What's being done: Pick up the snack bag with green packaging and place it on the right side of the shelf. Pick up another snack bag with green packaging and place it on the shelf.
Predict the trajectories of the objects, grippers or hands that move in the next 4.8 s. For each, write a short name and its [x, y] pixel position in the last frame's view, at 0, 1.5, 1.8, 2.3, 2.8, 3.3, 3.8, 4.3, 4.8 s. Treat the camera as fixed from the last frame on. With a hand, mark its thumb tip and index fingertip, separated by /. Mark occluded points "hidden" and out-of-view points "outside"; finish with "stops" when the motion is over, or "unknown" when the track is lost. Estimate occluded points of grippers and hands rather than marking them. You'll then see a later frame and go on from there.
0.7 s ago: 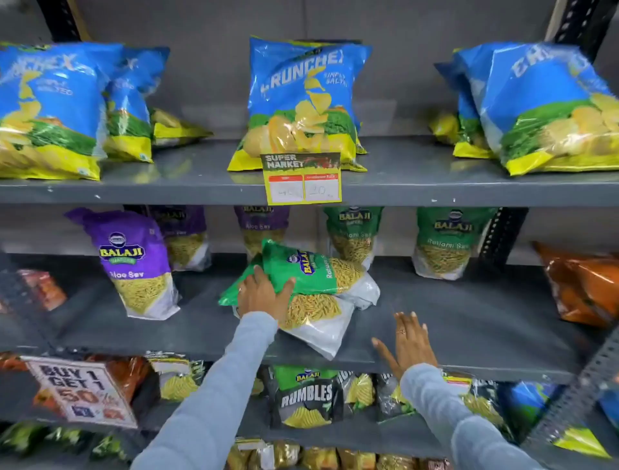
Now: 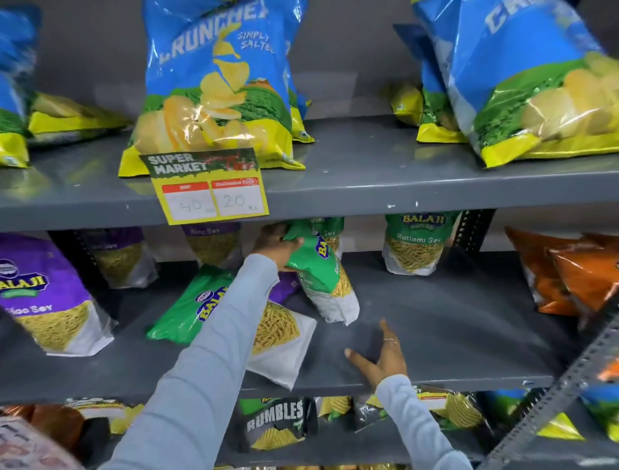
green Balaji Ratlami Sev bag: [322, 269] [385, 352] [454, 297] [466, 285] [474, 283] stops
green Balaji Ratlami Sev bag: [237, 325] [237, 325] [237, 325] [237, 325] [237, 325] [237, 323] [290, 364] [334, 288] [336, 288]
left hand: [303, 237]/[287, 226] [392, 452]/[359, 382] [438, 367]/[400, 313] [452, 353]/[420, 295] [326, 371]/[286, 352] [290, 356]/[272, 363] [279, 468]/[283, 421] [325, 358]/[306, 320] [321, 349]/[313, 313]
right hand: [343, 353]/[377, 323] [391, 424]/[415, 370] [450, 363]/[473, 314] [458, 340]/[501, 310] [354, 392]/[355, 371] [326, 357]/[340, 357] [313, 437]/[333, 425] [340, 362]/[359, 329] [344, 347]/[360, 310]

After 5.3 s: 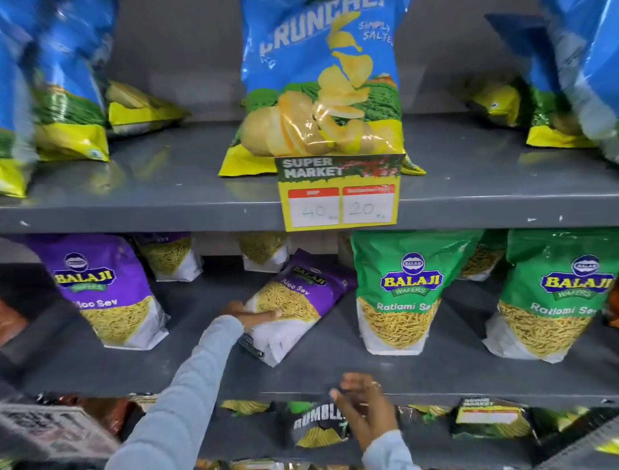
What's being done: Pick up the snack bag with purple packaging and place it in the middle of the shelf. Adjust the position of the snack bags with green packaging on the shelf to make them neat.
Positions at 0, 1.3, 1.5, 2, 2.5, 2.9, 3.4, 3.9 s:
green Balaji Ratlami Sev bag: [404, 293] [404, 293] [404, 293] [404, 293] [404, 293] [404, 293] [383, 288] [378, 288]
purple Balaji Aloo Sev bag: [293, 305] [255, 287] [251, 285] [252, 285] [239, 287] stops
left hand: [280, 310]/[239, 304] [237, 355]/[225, 315] [235, 348]/[225, 312] [232, 348]/[221, 319] [246, 368]/[207, 336] [395, 363]/[351, 319] [366, 349]/[346, 321] [468, 394]/[462, 366]
right hand: [329, 397]/[341, 385] [257, 352]/[278, 305] [259, 345]/[277, 308] [262, 339]/[281, 317] [333, 374]/[332, 364] [390, 353]/[434, 320] [378, 346]/[401, 322] [497, 342]/[593, 322]

